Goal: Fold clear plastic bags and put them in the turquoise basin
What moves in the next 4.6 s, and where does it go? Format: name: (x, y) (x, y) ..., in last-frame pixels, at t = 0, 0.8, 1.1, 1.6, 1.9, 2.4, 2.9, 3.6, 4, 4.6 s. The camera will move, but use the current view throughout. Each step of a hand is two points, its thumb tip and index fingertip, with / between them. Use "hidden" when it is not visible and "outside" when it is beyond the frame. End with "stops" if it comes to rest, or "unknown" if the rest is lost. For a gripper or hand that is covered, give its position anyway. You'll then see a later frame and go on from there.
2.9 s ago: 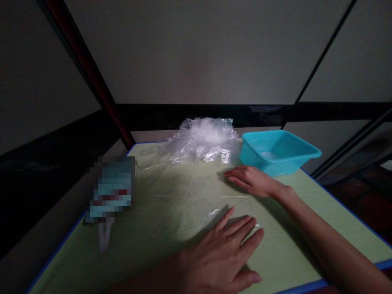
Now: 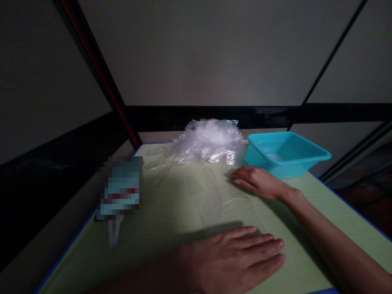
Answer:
left hand: (268, 293)/(286, 261) outside/(274, 260) outside/(274, 261) outside/(282, 276) (248, 240)/(263, 228) (210, 181)/(231, 199) (198, 171)/(221, 185) (203, 174)/(227, 193) (194, 169)/(220, 184) (201, 172)/(226, 189)
right hand: (236, 182)/(231, 181) (234, 172)/(214, 181) (224, 186)/(202, 196) (222, 190)/(201, 198) (243, 158)/(217, 169) (250, 180)/(221, 180) (257, 171)/(230, 169) (248, 184)/(223, 176) (252, 245)/(254, 244) outside/(278, 293)

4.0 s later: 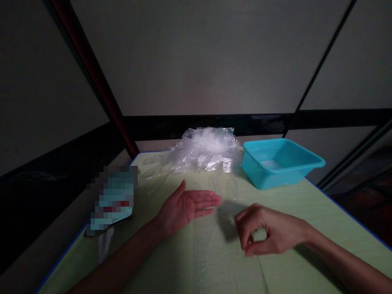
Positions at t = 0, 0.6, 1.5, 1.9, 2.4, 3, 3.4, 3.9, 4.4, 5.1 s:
clear plastic disposable glove: (222, 229) (222, 229) (222, 232) (221, 223) (221, 211) (220, 199) (219, 203) (220, 214) (220, 210) (219, 206)
left hand: (190, 179)/(215, 194) (197, 182)/(222, 200) (200, 183)/(223, 204) (203, 185)/(223, 206) (207, 197)/(214, 187) (209, 195)/(201, 178) (211, 197)/(203, 182) (213, 205)/(205, 191) (207, 193)/(198, 182) (201, 186)/(194, 175)
right hand: (248, 261)/(250, 259) outside (263, 277)/(268, 281) (243, 205)/(244, 207) (239, 186)/(242, 189) (238, 177)/(241, 180) (233, 191)/(236, 186) (233, 202)/(238, 193) (235, 201)/(237, 184) (233, 187)/(236, 176)

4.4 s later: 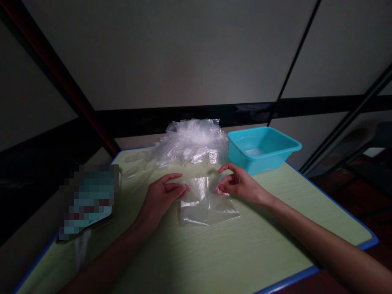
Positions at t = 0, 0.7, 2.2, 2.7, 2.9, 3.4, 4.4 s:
left hand: (190, 186)/(182, 176) (184, 179)/(178, 169) (187, 181)/(179, 161) (185, 179)/(185, 162) (183, 179)/(184, 163) (199, 191)/(204, 175) (188, 214)/(198, 190)
right hand: (219, 191)/(221, 174) (217, 177)/(220, 166) (218, 182)/(212, 170) (218, 184)/(210, 173) (219, 184)/(211, 173) (210, 195)/(202, 178) (224, 190)/(211, 187)

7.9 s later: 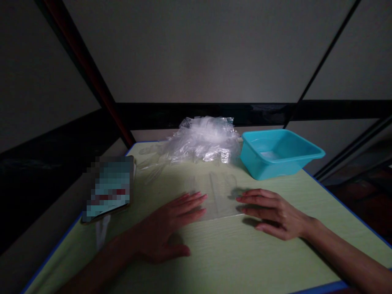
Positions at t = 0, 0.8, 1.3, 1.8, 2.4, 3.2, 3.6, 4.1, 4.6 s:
clear plastic disposable glove: (215, 197) (215, 197) (215, 197) (215, 197) (215, 197) (216, 191) (218, 189) (220, 195) (221, 205)
left hand: (193, 260)/(209, 212) (187, 253)/(196, 231) (192, 228)/(200, 228) (193, 223)/(200, 219) (194, 224)/(199, 220) (191, 209)/(196, 210) (189, 194)/(196, 197) (187, 174)/(188, 180) (176, 170)/(179, 175)
right hand: (257, 230)/(240, 214) (253, 228)/(241, 219) (255, 215)/(249, 215) (248, 215)/(248, 217) (251, 215)/(242, 212) (248, 204)/(243, 204) (253, 197)/(249, 197) (256, 173)/(255, 176) (270, 171)/(268, 173)

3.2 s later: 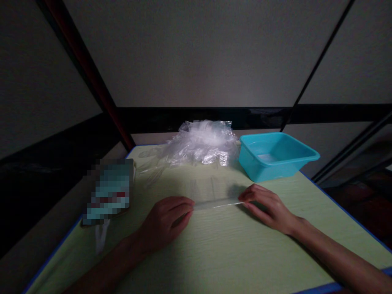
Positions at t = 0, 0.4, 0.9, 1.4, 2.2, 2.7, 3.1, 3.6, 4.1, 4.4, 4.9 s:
clear plastic disposable glove: (214, 194) (216, 191) (217, 195) (216, 202) (216, 250) (210, 211) (210, 211) (209, 213) stops
left hand: (190, 212)/(195, 212) (188, 196)/(195, 200) (186, 177)/(187, 182) (176, 172)/(179, 178) (177, 185)/(174, 191) (190, 189)/(186, 192) (191, 188)/(186, 191) (182, 186)/(180, 184) (187, 214)/(187, 194) (181, 220)/(185, 208) (203, 214)/(205, 188)
right hand: (246, 206)/(241, 206) (251, 198)/(247, 199) (252, 175)/(252, 178) (265, 173)/(264, 175) (262, 184)/(268, 188) (227, 187)/(232, 189) (226, 186)/(231, 189) (228, 185)/(231, 183) (229, 188)/(231, 189) (231, 185)/(227, 188) (220, 218)/(212, 187)

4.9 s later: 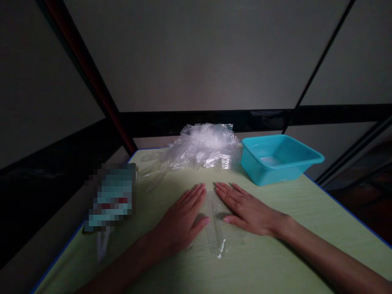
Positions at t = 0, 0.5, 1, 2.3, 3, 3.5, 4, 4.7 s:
left hand: (206, 219)/(207, 192) (205, 223)/(205, 195) (205, 215)/(206, 189) (196, 206)/(196, 190) (194, 205)/(193, 191) (193, 202)/(192, 189) (191, 195)/(190, 184) (182, 182)/(184, 180)
right hand: (224, 224)/(215, 191) (227, 229)/(217, 192) (232, 209)/(221, 185) (234, 192)/(224, 181) (239, 190)/(228, 184) (238, 189)/(229, 185) (239, 190)/(230, 187) (229, 188)/(231, 189)

